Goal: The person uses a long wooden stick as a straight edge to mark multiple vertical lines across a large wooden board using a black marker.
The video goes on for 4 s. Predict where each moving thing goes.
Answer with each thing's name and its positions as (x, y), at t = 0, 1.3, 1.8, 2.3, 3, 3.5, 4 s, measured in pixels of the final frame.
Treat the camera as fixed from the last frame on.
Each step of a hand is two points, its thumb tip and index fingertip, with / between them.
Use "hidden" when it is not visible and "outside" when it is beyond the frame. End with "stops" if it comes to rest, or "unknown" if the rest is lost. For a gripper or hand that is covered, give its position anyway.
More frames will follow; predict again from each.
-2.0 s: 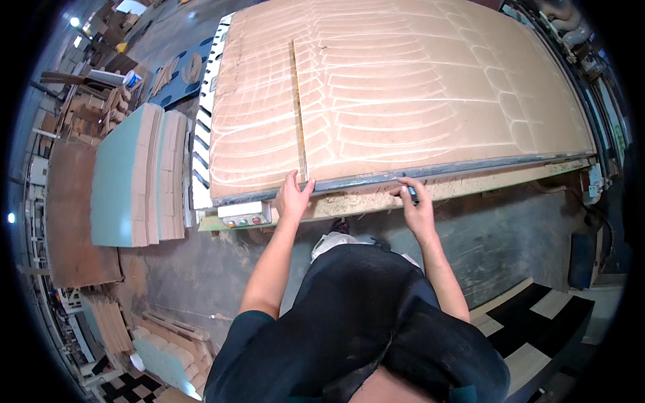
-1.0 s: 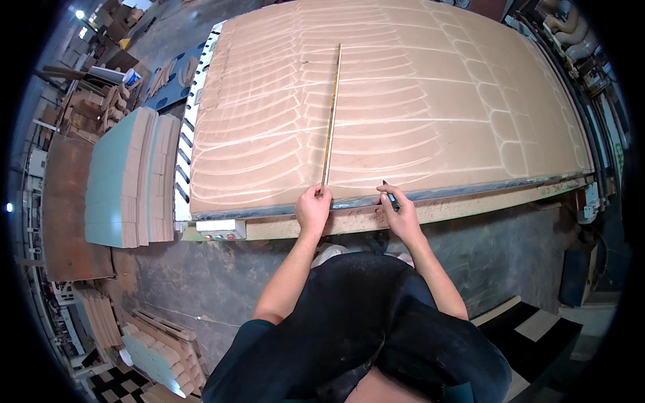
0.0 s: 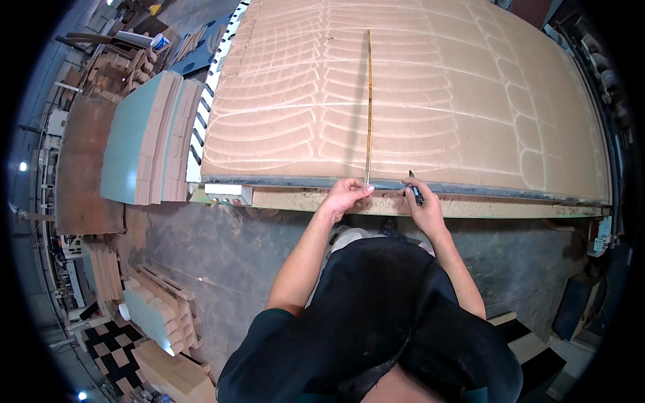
long wooden measuring stick: (370, 102) (336, 93) (340, 89) (326, 93) (258, 109) (284, 112) (263, 127)
black marker: (415, 188) (405, 181) (404, 181) (405, 182) (340, 214) (346, 190) (308, 182)
left hand: (373, 187)/(368, 191) (347, 177)/(334, 182) (352, 172)/(351, 186) (344, 197)/(349, 199) (293, 204)/(295, 208) (316, 180)/(319, 190) (278, 202)/(288, 205)
right hand: (407, 190)/(405, 181) (394, 192)/(397, 178) (393, 194)/(396, 178) (395, 197)/(397, 180) (330, 220)/(330, 211) (339, 200)/(337, 191) (301, 192)/(297, 185)

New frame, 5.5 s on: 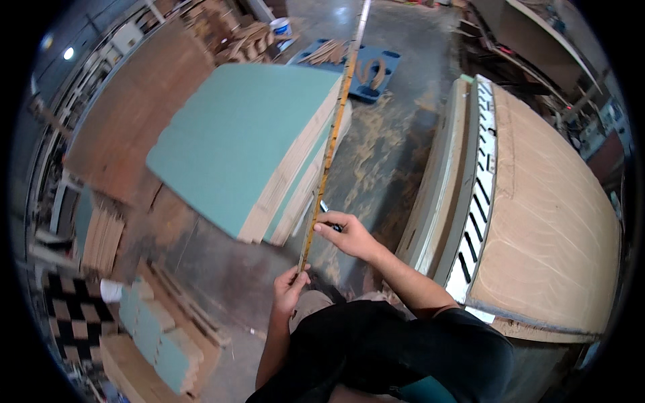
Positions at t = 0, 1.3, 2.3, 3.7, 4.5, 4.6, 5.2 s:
long wooden measuring stick: (335, 133) (461, 41) (522, 56) (534, 94) (504, 89) (495, 96) (502, 143)
black marker: (331, 217) (444, 51) (499, 49) (480, 61) (402, 40) (395, 44) (330, 100)
left hand: (306, 272)/(309, 264) (410, 55)/(414, 63) (473, 41)/(472, 44) (501, 69)/(498, 71) (460, 78)/(457, 82) (464, 91)/(460, 95) (476, 172)/(469, 181)
right hand: (318, 226)/(314, 221) (436, 47)/(434, 48) (494, 43)/(495, 46) (485, 63)/(485, 68) (411, 44)/(406, 45) (404, 49)/(400, 50) (338, 106)/(333, 111)

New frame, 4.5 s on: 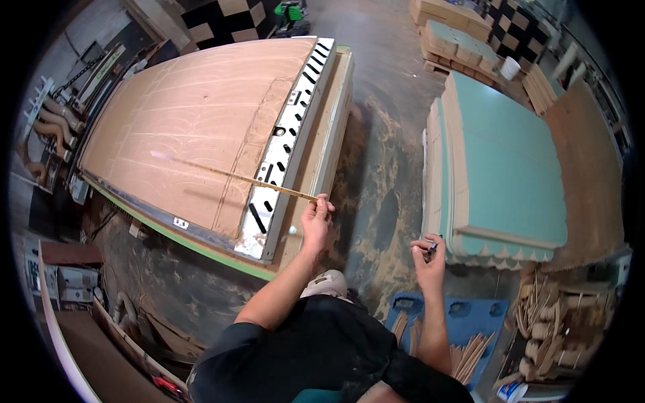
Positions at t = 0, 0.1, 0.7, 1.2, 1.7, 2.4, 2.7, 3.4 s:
long wooden measuring stick: (240, 177) (258, 179) (277, 112) (279, 76) (273, 71) (285, 62) (287, 62) (293, 59)
black marker: (432, 248) (440, 228) (462, 126) (424, 39) (360, 11) (296, 15) (283, 19) (292, 26)
left hand: (319, 198)/(324, 195) (314, 181)/(320, 179) (320, 83)/(324, 84) (309, 59)/(312, 60) (294, 57)/(293, 58) (300, 54)/(299, 55) (306, 52)/(312, 58) (303, 47)/(308, 48)
right hand: (414, 248)/(423, 236) (424, 226)/(430, 216) (453, 122)/(453, 121) (417, 39)/(415, 38) (358, 15)/(354, 14) (299, 18)/(296, 19) (287, 21)/(284, 23) (299, 26)/(297, 28)

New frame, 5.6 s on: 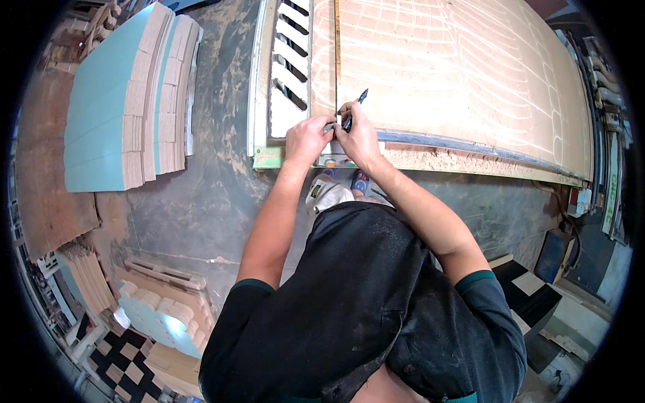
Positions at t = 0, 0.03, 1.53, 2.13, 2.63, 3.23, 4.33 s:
black marker: (355, 110) (355, 110) (353, 110) (353, 110) (352, 110) (348, 112) (375, 126)
left hand: (334, 131)/(332, 118) (334, 131)/(332, 118) (330, 132)/(329, 113) (332, 133)/(329, 114) (332, 133)/(330, 114) (332, 134)/(329, 113) (189, 218)/(189, 216)
right hand: (339, 126)/(345, 110) (339, 126)/(344, 110) (336, 128)/(343, 111) (335, 130)/(343, 111) (336, 130)/(341, 110) (334, 130)/(340, 109) (360, 119)/(372, 114)

